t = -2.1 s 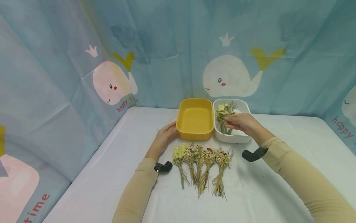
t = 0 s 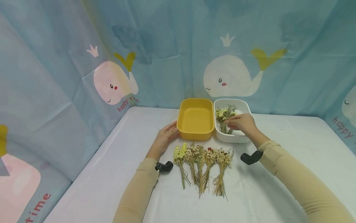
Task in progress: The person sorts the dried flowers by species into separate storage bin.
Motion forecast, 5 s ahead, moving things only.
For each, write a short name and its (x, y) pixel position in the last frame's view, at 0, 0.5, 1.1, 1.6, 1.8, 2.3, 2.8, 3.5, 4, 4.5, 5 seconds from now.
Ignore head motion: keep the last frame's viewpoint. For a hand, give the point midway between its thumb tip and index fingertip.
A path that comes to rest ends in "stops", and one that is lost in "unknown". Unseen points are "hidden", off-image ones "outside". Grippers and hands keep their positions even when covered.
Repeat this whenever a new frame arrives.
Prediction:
cream dried flower bunch: (222, 168) (222, 168) (222, 168) (222, 168) (222, 168) (222, 168) (220, 168) (219, 166) (224, 161) (216, 142) (203, 124)
right hand: (225, 121) (226, 133) (229, 157) (227, 169) (225, 172) (221, 175) (219, 172) (222, 167) (224, 162) (216, 143) (202, 124)

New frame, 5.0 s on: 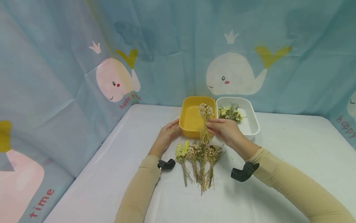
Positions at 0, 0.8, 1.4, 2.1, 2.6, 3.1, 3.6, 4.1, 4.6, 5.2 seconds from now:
cream dried flower bunch: (205, 122) (195, 111) (194, 115) (193, 119) stops
right hand: (205, 122) (195, 110) (191, 116) (191, 120) (192, 120) (197, 123) (210, 138) (214, 153) (214, 163) (212, 167)

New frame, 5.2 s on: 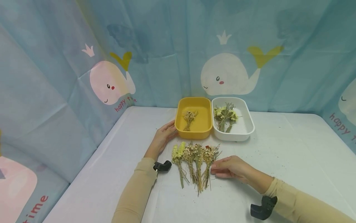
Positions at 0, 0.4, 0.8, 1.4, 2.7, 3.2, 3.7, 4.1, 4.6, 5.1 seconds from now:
cream and red dried flower bunch: (209, 165) (208, 164) (208, 162) (210, 161) (211, 145) (212, 137) (212, 129) (207, 126) (196, 129) (192, 125)
right hand: (208, 167) (206, 166) (205, 163) (208, 163) (208, 146) (212, 136) (212, 128) (208, 126) (197, 128) (193, 122)

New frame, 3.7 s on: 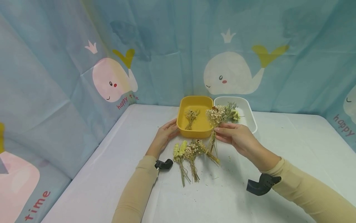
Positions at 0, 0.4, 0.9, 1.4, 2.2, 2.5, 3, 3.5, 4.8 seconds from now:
cream and red dried flower bunch: (215, 129) (209, 125) (198, 129) (194, 124) (191, 111) (190, 112) (187, 115) stops
right hand: (214, 128) (210, 125) (199, 127) (195, 121) (190, 109) (188, 111) (185, 116) (185, 118) (208, 134)

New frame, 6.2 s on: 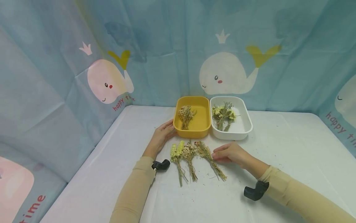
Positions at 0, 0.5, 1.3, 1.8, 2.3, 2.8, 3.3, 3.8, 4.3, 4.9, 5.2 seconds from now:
slender greenish dried flower bunch: (211, 160) (210, 161) (212, 158) (214, 152) (208, 136) (201, 126) (198, 118) (196, 112) (193, 116) stops
right hand: (210, 155) (206, 158) (207, 156) (210, 150) (205, 134) (199, 123) (196, 115) (195, 110) (190, 114) (189, 119) (189, 119)

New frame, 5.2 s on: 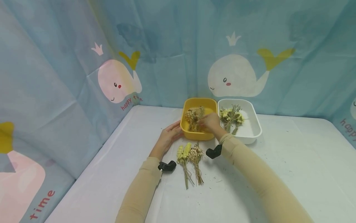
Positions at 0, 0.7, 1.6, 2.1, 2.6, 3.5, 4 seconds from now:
right hand: (196, 120) (199, 139) (200, 158) (196, 166) (194, 168) (193, 165) (193, 163)

